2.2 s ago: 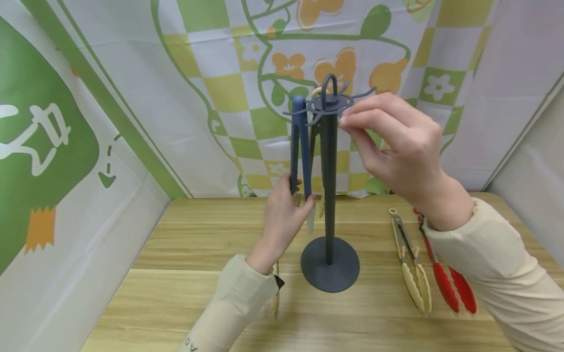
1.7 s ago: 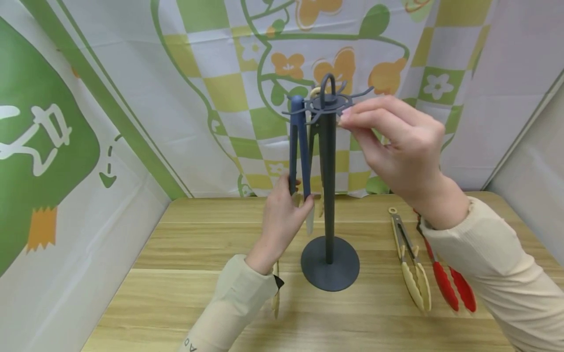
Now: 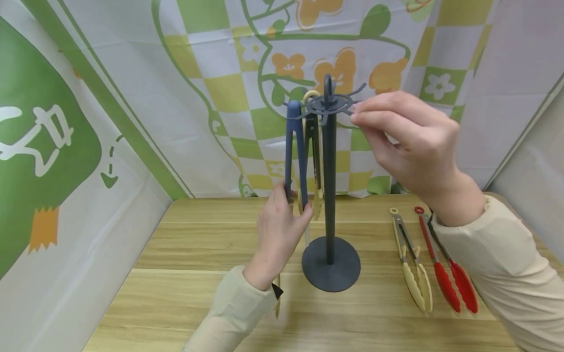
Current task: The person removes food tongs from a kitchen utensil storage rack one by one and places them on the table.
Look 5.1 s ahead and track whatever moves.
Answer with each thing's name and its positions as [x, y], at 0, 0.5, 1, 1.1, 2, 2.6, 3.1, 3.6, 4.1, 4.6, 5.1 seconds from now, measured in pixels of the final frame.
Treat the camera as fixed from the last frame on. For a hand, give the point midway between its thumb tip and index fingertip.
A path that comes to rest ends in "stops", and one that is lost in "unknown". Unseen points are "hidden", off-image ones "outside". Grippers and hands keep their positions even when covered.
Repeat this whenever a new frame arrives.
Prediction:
blue tongs with pale tips: [296, 167] [295, 168] [292, 167] [291, 167] [288, 161] [283, 160] [280, 160] [275, 164] [272, 168] [270, 175] [264, 183]
left hand: [292, 195] [290, 194] [289, 192] [288, 192] [284, 186] [282, 184] [279, 186] [275, 188] [272, 188] [274, 193] [268, 198]

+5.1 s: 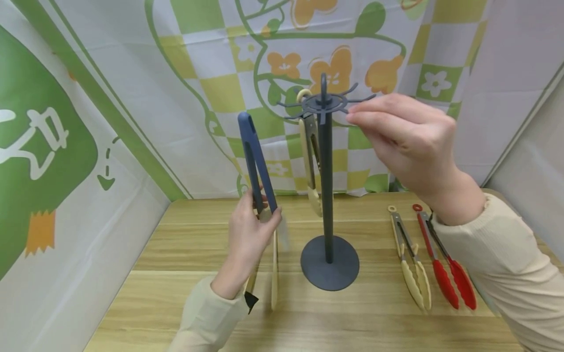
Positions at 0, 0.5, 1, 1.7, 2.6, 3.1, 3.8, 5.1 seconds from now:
blue tongs with pale tips: [261, 183] [257, 186] [250, 194] [242, 203] [232, 211] [228, 217] [227, 223] [229, 232]
left hand: [265, 198] [260, 201] [251, 210] [241, 215] [230, 220] [224, 221] [221, 222] [224, 228]

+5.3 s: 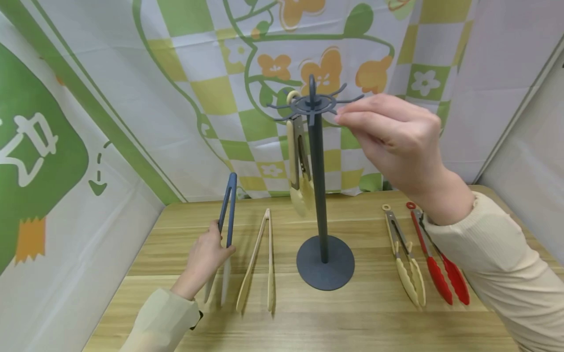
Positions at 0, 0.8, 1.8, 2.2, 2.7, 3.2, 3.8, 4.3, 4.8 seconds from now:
blue tongs with pale tips: [224, 237] [226, 241] [228, 246] [228, 248] [229, 250] [229, 251] [229, 255] stops
left hand: [219, 232] [223, 236] [225, 243] [227, 247] [229, 250] [228, 252] stops

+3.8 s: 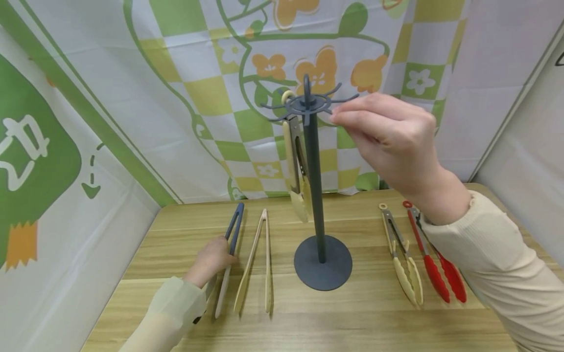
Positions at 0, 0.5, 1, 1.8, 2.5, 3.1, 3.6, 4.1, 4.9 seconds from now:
left hand: [226, 255] [227, 257] [227, 257] [237, 240] [264, 204] [277, 190] [282, 185] [285, 182] [292, 189]

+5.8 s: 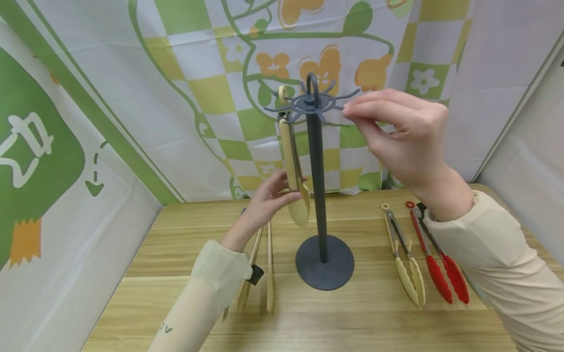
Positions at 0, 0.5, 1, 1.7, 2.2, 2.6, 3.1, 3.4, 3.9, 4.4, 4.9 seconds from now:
yellow silicone and steel tongs: [291, 158] [290, 157] [286, 154] [278, 154] [274, 160] [269, 166] [263, 173] [260, 178] [253, 183] [243, 187] [232, 190]
left hand: [293, 184] [291, 182] [289, 180] [281, 179] [276, 183] [270, 187] [261, 193] [255, 196] [248, 200] [237, 202] [225, 203]

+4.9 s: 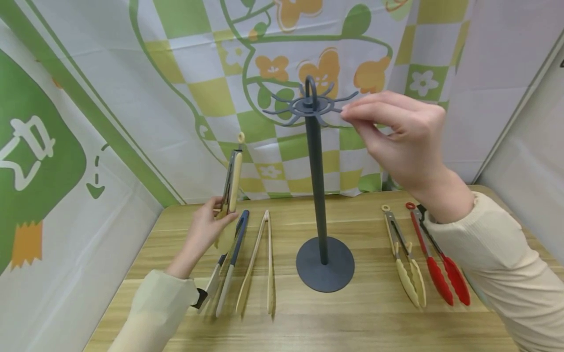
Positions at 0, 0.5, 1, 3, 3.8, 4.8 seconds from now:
yellow silicone and steel tongs: [232, 192] [223, 196] [215, 202] [202, 238] [202, 244] [203, 252]
left hand: [225, 205] [217, 208] [210, 212] [198, 248] [198, 254] [199, 258]

